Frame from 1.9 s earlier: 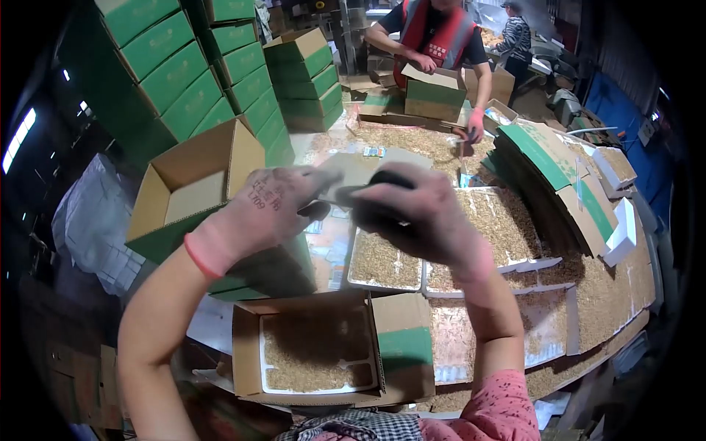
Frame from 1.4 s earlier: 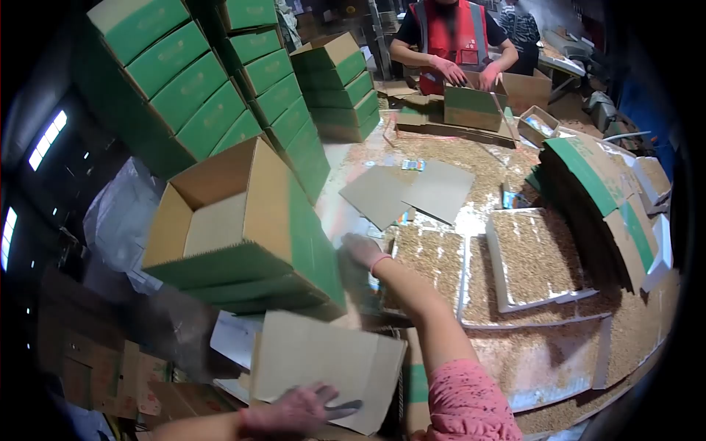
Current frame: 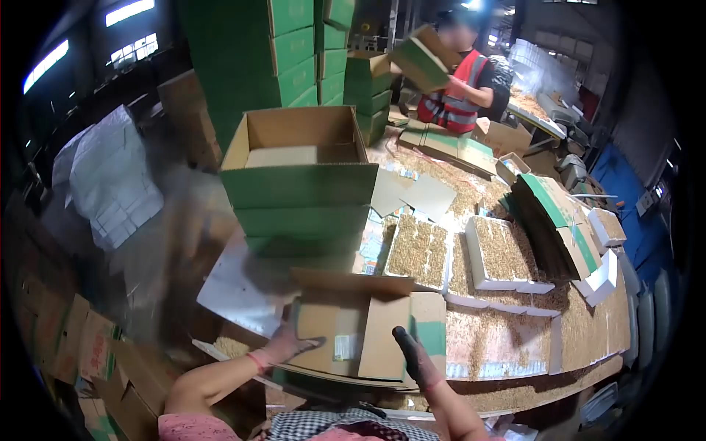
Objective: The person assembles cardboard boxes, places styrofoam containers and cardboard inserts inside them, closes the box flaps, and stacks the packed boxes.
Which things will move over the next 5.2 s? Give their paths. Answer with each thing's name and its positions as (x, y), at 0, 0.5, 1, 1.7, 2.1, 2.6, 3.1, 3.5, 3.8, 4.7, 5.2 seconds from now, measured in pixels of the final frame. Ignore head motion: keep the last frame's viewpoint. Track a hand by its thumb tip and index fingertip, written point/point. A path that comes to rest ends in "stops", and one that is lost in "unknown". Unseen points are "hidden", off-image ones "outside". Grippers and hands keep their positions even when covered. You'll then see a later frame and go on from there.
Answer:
green and brown cardboard box: (353, 331) (426, 103) (291, 120) stops
green and brown cardboard box: (430, 331) (430, 331) (430, 331) (419, 303) (444, 327) (431, 330) (401, 343) (414, 333) (361, 333) (409, 351) (407, 344)
styrofoam container of husks: (502, 251) (502, 251) (502, 251) (502, 251) (502, 251) (502, 251) (502, 251) (502, 251) (502, 251) (491, 268) (496, 269)
left hand: (323, 342)/(304, 297) (249, 206)/(237, 191) (243, 250)/(229, 236) (289, 332)/(250, 315) (372, 321)/(373, 285) (446, 364)/(466, 342) (421, 350)/(425, 297) (346, 326)/(347, 296) (301, 318)/(308, 285) (368, 326)/(384, 296) (367, 310)/(382, 291)
right hand: (405, 334)/(412, 318) (491, 140)/(483, 128) (448, 229)/(442, 222) (476, 287)/(472, 271) (458, 326)/(450, 310) (441, 302)/(444, 282) (460, 323)/(464, 301) (358, 381)/(368, 352) (453, 334)/(465, 315) (487, 310)/(501, 298) (530, 300)/(522, 292)

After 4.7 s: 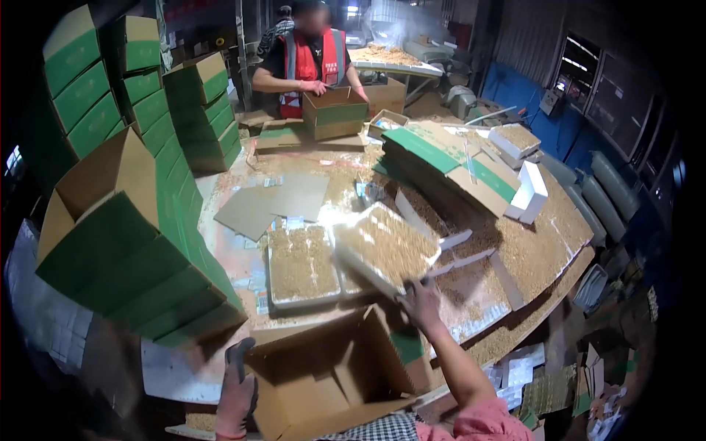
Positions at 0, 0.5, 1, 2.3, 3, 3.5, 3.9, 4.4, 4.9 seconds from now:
green and brown cardboard box: (325, 375) (325, 364) (340, 365) (323, 366) (323, 366) (323, 366) (323, 366) (312, 357) (210, 74)
styrofoam container of husks: (386, 247) (388, 250) (338, 350) (318, 365) (318, 365) hidden hidden hidden hidden
gray cardboard insert sheet: (300, 195) (300, 195) (300, 195) (303, 180) (354, 333) (320, 375) (325, 371) (306, 359) hidden
small printed card: hidden hidden hidden hidden (483, 189) (396, 320) (330, 390) (318, 384) hidden
left hand: (254, 380)/(254, 344) (251, 360)/(255, 337) (270, 354)/(272, 322) (259, 254)/(255, 256) (299, 376)/(305, 369) (298, 413)/(305, 391) (257, 386)/(242, 362) (297, 390)/(260, 360) (71, 284)/(68, 268)
right hand: (397, 296)/(407, 278) (439, 271)/(428, 263) (385, 344)/(386, 305) (320, 197)/(317, 194) (477, 205)/(465, 192) (350, 377)/(326, 358) (371, 341)/(350, 319) (361, 341)/(360, 321) (259, 92)/(243, 92)

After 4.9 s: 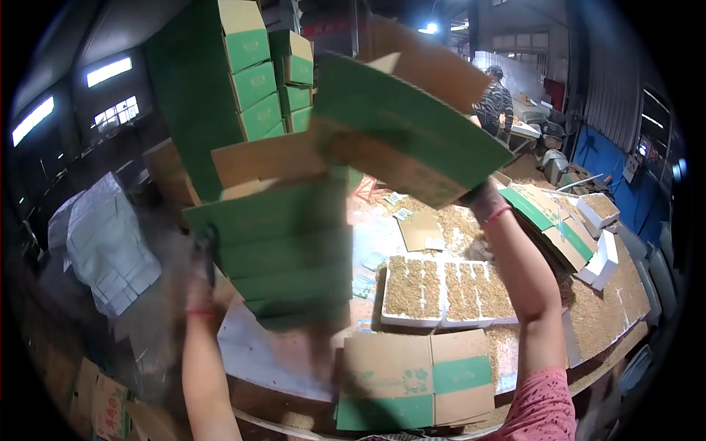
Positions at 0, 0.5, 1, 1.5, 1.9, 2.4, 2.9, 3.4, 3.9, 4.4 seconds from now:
green and brown cardboard box: (408, 116) (254, 151) stops
green and brown cardboard box: (414, 380) (414, 380) (452, 345) (487, 335) (495, 348) (470, 373) (458, 347) (411, 370) (412, 354) (411, 359)
styrofoam container of husks: (477, 292) (477, 292) (477, 292) (477, 292) (477, 292) (477, 292) (477, 292) (477, 292) (466, 281) (468, 273)
left hand: (204, 239)/(201, 225) (225, 283)/(202, 265) (364, 360)/(329, 348) (408, 336)/(397, 320) (481, 374)/(499, 350) (496, 394)/(491, 391) (418, 352)/(419, 317) (355, 367)/(353, 345) (366, 348)/(355, 330) (358, 352)/(355, 327)
right hand: (449, 142)/(430, 137) (433, 216)/(422, 213) (525, 317)/(527, 299) (518, 338)/(519, 326) (477, 376)/(476, 366) (482, 339)/(491, 313) (503, 383)/(497, 362) (492, 317)/(479, 323) (472, 300)/(460, 310) (485, 283)/(469, 287)

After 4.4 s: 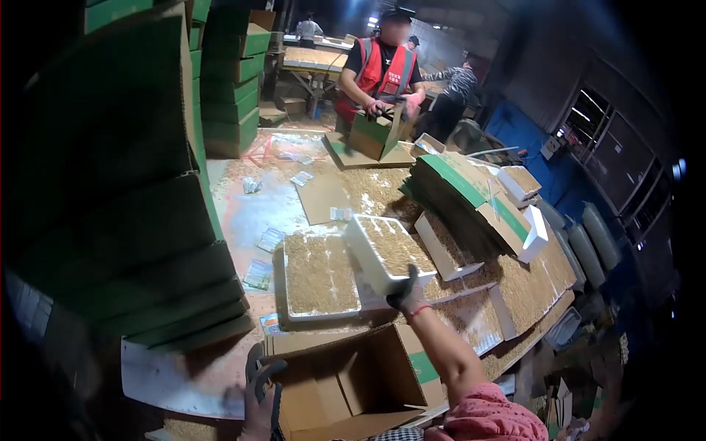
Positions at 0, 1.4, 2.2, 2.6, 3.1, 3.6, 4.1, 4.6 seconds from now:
green and brown cardboard box: (344, 386) (342, 338) (357, 372) (353, 375) (346, 377) (399, 161) hidden hidden
styrofoam container of husks: (388, 254) (340, 348) hidden hidden hidden hidden hidden hidden
brown-gray cardboard insert sheet: (323, 200) (324, 200) (309, 357) (315, 368) (329, 369) hidden hidden hidden
left hand: (276, 385)/(262, 354) (283, 354)/(274, 335) (271, 354)/(268, 333) (318, 404)/(313, 382) (321, 399)/(293, 369) (113, 360)/(89, 306) unknown
right hand: (411, 265)/(390, 269) (336, 205)/(356, 187) (380, 391)/(356, 401) (365, 384)/(344, 354) (377, 375)/(379, 349) (435, 223)/(421, 205) outside/(133, 33) (427, 314)/(440, 310)

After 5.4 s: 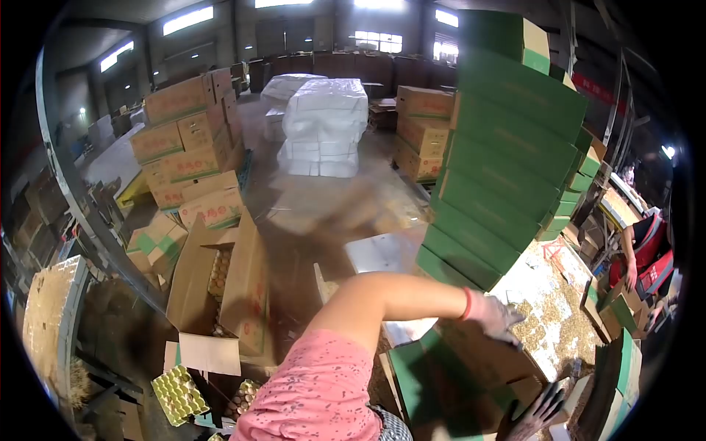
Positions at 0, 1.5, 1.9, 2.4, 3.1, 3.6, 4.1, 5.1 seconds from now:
green and brown cardboard box: (469, 375) (500, 394) (460, 373) (459, 372) (487, 379) (476, 379) (478, 376) (479, 388)
styrofoam container of husks: (518, 333) (518, 333) (518, 333) (533, 349) (567, 392) (473, 373) (517, 358) (490, 394)
small printed card: (491, 302) (491, 302) (491, 302) (491, 302) (491, 302) (491, 302) (496, 300) (490, 371)
left hand: (510, 348)/(519, 314) (490, 346)/(498, 338) (451, 323)/(467, 307) (460, 324)/(471, 306) (493, 320)/(510, 315) (473, 322)/(492, 314) (500, 312)/(496, 295) (512, 355)/(518, 351)
right hand: (519, 403)/(548, 385) (481, 400)/(492, 394) (560, 294)/(565, 288) (557, 353)/(561, 348) outside/(577, 429) (483, 405)/(482, 405) (525, 381)/(531, 364) (537, 373)/(543, 367)

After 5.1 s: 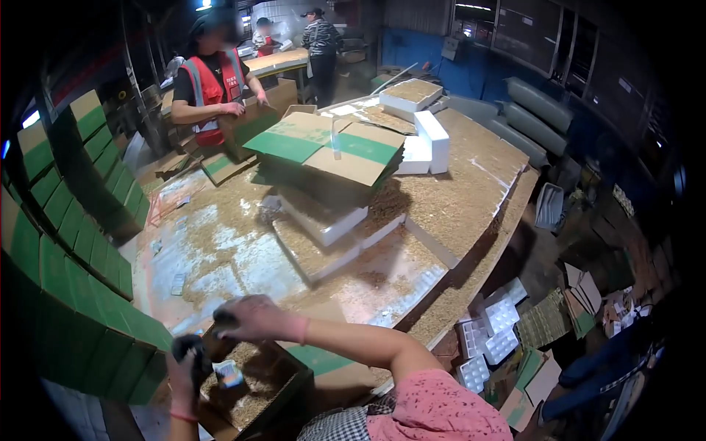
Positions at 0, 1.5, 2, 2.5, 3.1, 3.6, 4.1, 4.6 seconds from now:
flattened green and brown cardboard box: (331, 358) (331, 358) (331, 358) (331, 358) (331, 358) (290, 368) (217, 244) (162, 249)
stack of green boxes: (77, 320) (77, 320) (49, 321) (71, 327) (50, 345) (46, 335) stops

